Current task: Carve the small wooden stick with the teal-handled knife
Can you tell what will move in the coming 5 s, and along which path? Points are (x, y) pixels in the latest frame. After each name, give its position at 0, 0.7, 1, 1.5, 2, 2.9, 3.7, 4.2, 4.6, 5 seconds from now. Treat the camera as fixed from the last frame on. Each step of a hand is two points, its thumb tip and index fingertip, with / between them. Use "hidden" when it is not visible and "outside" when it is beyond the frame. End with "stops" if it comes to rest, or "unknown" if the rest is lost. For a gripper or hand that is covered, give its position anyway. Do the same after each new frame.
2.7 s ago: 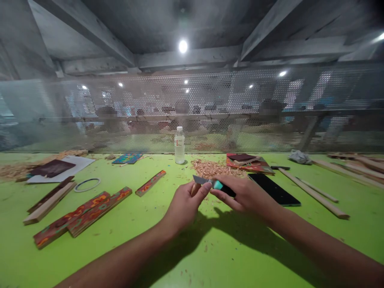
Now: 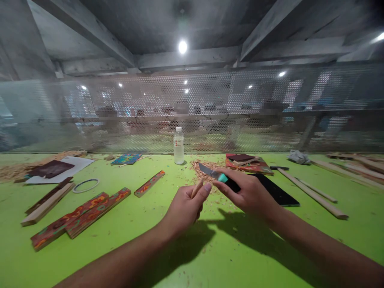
knife with teal and black handle: (221, 177) (219, 190) (217, 185) (219, 191) (224, 175) (219, 189) (216, 188) (213, 193) (213, 190) (213, 188)
small wooden stick: (196, 190) (191, 218) (190, 215) (190, 222) (197, 223) (190, 223) (190, 220) (188, 223) stops
left hand: (212, 183)/(198, 202) (220, 191)/(204, 207) (217, 187)/(199, 208) (221, 191)/(202, 212) (231, 204)/(207, 223) (218, 191)/(200, 212) (213, 186)/(200, 206) (214, 186)/(199, 206) (212, 184)/(197, 205) (211, 183)/(196, 204)
right hand: (216, 184)/(213, 174) (216, 197)/(212, 191) (215, 191)/(210, 183) (216, 199)/(213, 196) (219, 181)/(216, 175) (216, 196)/(211, 192) (212, 195)/(210, 191) (209, 201)/(208, 195) (209, 197)/(209, 194) (209, 194)/(208, 194)

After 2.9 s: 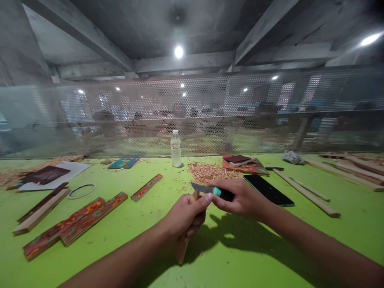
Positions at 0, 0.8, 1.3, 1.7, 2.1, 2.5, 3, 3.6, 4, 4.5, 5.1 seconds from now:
small wooden stick: (187, 226) (187, 224) (185, 226) (185, 227) (184, 226) (184, 225) (184, 221) (186, 212) (191, 200) (190, 194) (192, 198)
left hand: (214, 194)/(196, 215) (209, 188)/(197, 209) (210, 189)/(196, 209) (208, 187)/(194, 208) (207, 186)/(193, 207) (209, 189)/(197, 208) (208, 189)/(200, 203) (204, 186)/(197, 202) (207, 189)/(208, 198) (202, 185)/(194, 202) (206, 188)/(202, 202)
right hand: (212, 198)/(208, 194) (208, 197)/(207, 193) (206, 204)/(205, 198) (205, 200)/(206, 197) (205, 196)/(205, 196) (207, 200)/(203, 197) (207, 199)/(203, 192) (209, 189)/(206, 182) (207, 201)/(202, 188) (207, 192)/(204, 185) (207, 200)/(202, 188)

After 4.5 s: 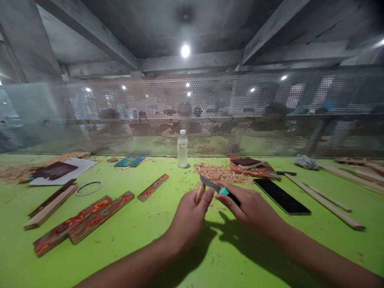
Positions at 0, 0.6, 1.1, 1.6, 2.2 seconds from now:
left hand: (213, 188)/(204, 205) (217, 192)/(212, 206) (218, 192)/(213, 204) (215, 191)/(209, 206) (217, 191)/(211, 206)
right hand: (218, 196)/(214, 188) (218, 204)/(211, 191) (221, 200)/(213, 187) (217, 200)/(212, 185) (216, 203)/(210, 189)

